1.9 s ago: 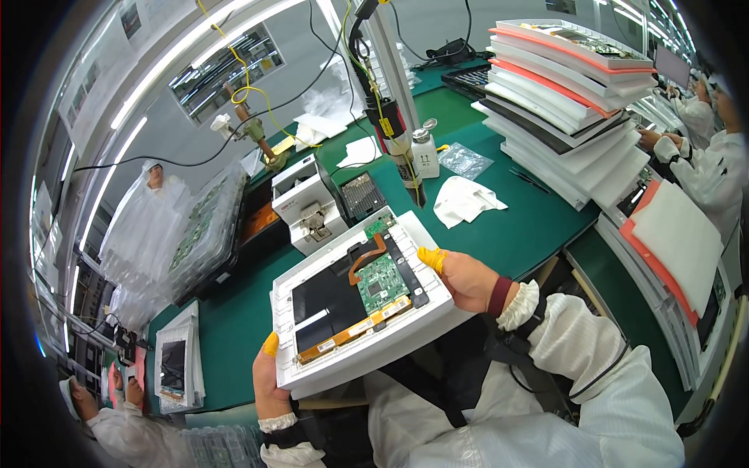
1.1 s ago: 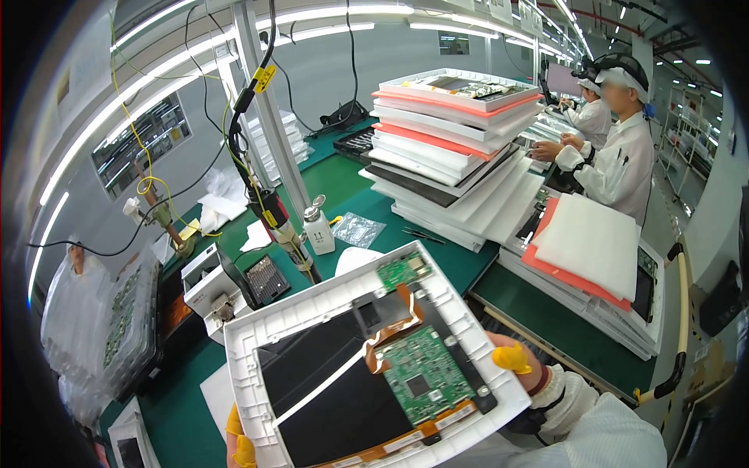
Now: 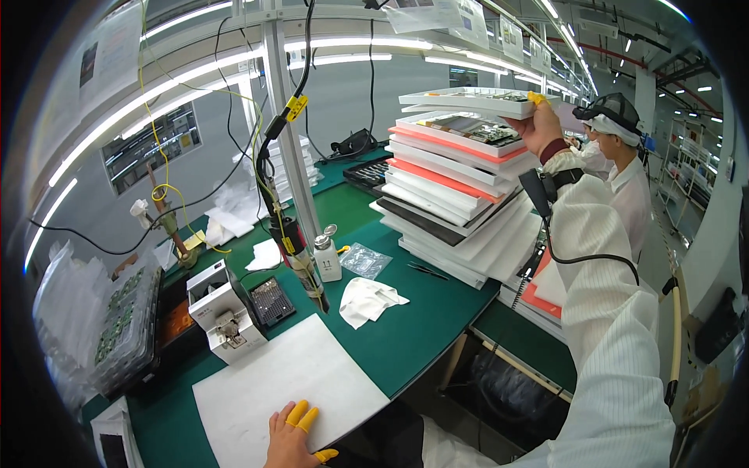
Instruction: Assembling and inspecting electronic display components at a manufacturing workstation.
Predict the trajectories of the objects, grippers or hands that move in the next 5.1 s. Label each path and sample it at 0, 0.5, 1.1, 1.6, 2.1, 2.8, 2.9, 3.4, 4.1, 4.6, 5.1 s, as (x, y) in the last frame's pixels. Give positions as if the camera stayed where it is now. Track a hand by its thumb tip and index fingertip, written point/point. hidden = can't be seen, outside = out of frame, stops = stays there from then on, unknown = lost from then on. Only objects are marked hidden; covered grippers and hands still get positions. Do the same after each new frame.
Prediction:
white display panel with green circuit board: (466, 102) (455, 107) (461, 113) (464, 119) (464, 119) (459, 116) stops
right hand: (535, 95)/(522, 94) (517, 91)/(505, 97) (527, 101)/(517, 107) (532, 121)/(527, 124) (528, 121)/(525, 124) (428, 368)/(424, 353) (385, 394)/(376, 364) (384, 360)/(376, 337) (395, 349)/(385, 336) (397, 347)/(386, 338) (393, 351)/(386, 344)

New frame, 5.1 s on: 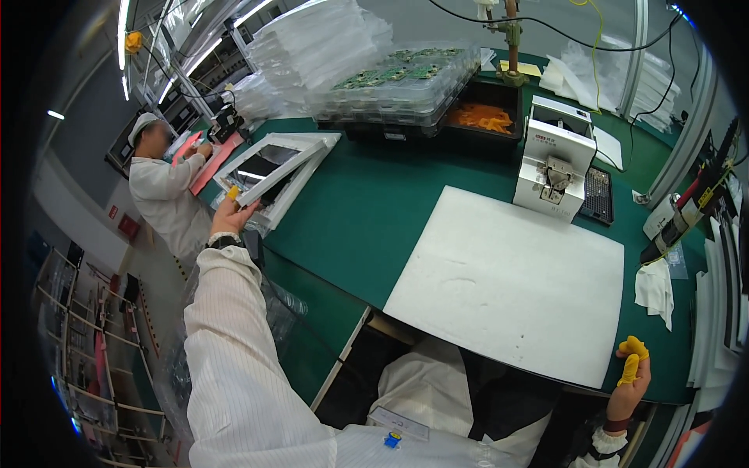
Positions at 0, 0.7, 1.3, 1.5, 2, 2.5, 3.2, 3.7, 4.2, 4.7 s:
white-framed display panel with orange strip: (267, 166) (197, 126) hidden (603, 354) (541, 335) (532, 292) stops
left hand: (234, 191)/(242, 189) (157, 146)/(164, 139) (228, 349)/(235, 271) (354, 425)/(377, 368) (327, 330)/(380, 307) (421, 291)/(432, 259) (428, 278)/(429, 253) (427, 276)/(428, 251) (427, 272)/(425, 249) (424, 274)/(422, 248)
right hand: (633, 356)/(632, 341) (624, 353)/(619, 344) (547, 420)/(565, 342) (549, 395)/(536, 324) (600, 368)/(584, 352) (621, 316)/(604, 307) (604, 327)/(604, 323) (607, 325)/(610, 317) (608, 320)/(611, 313) (605, 318)/(608, 314)

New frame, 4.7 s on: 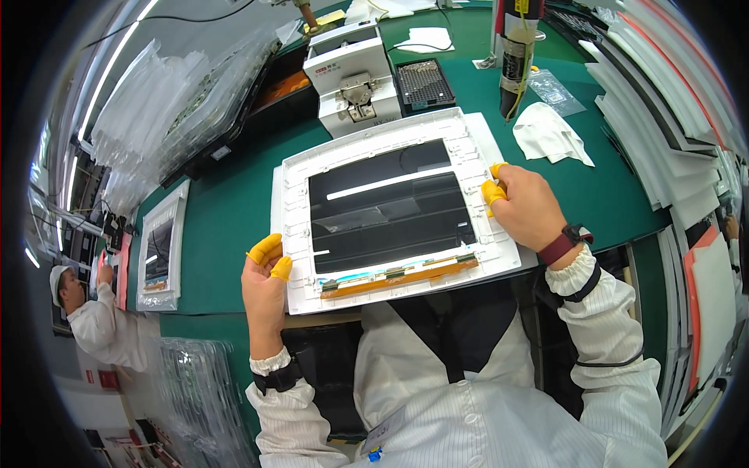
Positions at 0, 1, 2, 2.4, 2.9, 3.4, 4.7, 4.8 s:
clear plastic tray: (205, 404) (205, 404) (205, 404) (205, 404) (205, 404) (205, 404) (125, 430) (123, 434)
left hand: (291, 259)/(278, 237) (273, 244)/(272, 230) (278, 245)/(275, 231) (284, 249)/(279, 232) (293, 239)/(287, 225) (294, 236)/(287, 223) outside outside
right hand: (499, 194)/(501, 187) (547, 189)/(527, 192) (527, 202)/(523, 196) (544, 210)/(533, 194) (548, 188)/(541, 173) (550, 187)/(540, 172) (532, 193)/(522, 180) (532, 193)/(522, 180)

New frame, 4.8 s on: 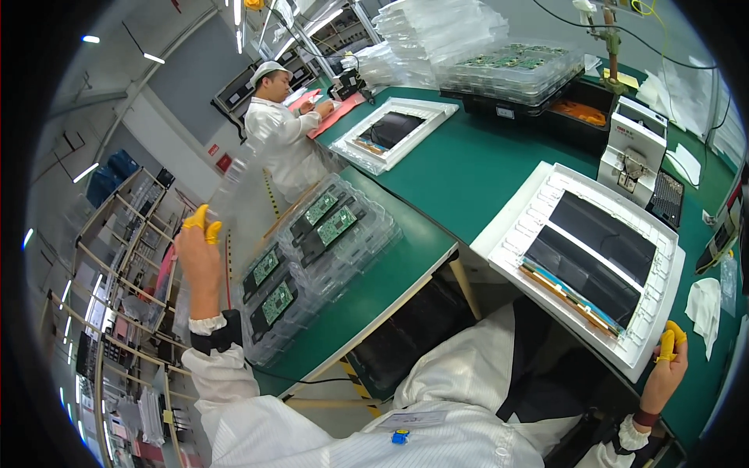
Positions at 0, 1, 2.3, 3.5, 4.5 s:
left hand: (214, 227)/(205, 218) (233, 452)/(234, 452) (325, 440)/(323, 440) (281, 418)/(279, 415) (301, 434)/(302, 431)
right hand: (668, 339)/(670, 325) (670, 356)/(677, 340) (675, 356)/(680, 342) (677, 359)/(681, 340) (379, 367)/(371, 353)

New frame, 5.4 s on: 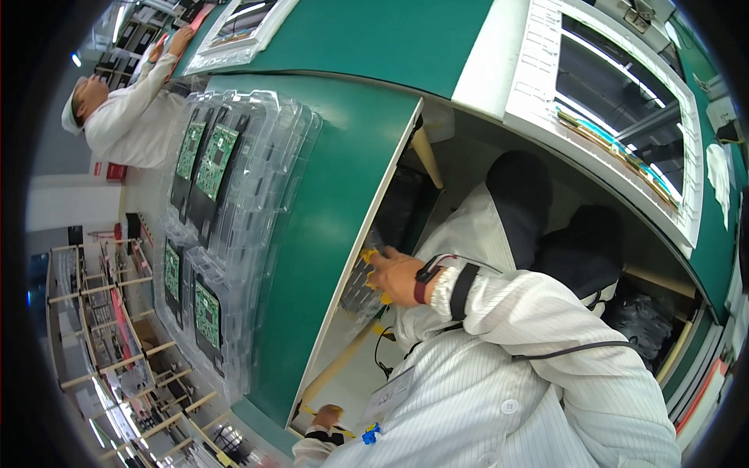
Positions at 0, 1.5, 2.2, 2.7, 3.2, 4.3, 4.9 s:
clear plastic tray: (364, 287) (352, 260) (385, 226) (380, 219) (376, 194) hidden hidden
left hand: (339, 413)/(342, 409) (368, 264)/(363, 251) (390, 249)/(378, 238) (396, 259)/(378, 239) (400, 216)/(391, 200) (510, 227)/(520, 201) (506, 227)/(518, 202)
right hand: (389, 291)/(374, 283) (539, 265)/(537, 230) (597, 286)/(601, 262) (596, 284)/(598, 259) (580, 263)/(583, 241) unknown

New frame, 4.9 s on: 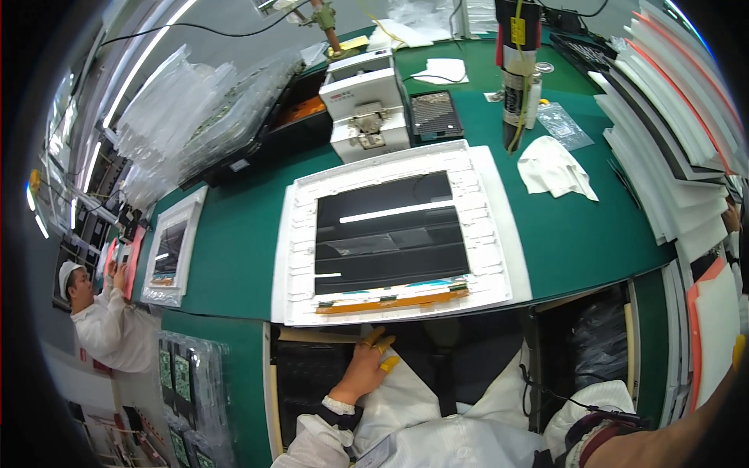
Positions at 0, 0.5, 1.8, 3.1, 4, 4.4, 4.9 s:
left hand: (391, 362)/(392, 339) (384, 364)/(383, 341) (387, 361)/(388, 338) (364, 372)/(364, 347) (275, 321)/(270, 281) (299, 316)/(281, 279) (306, 313)/(285, 280)

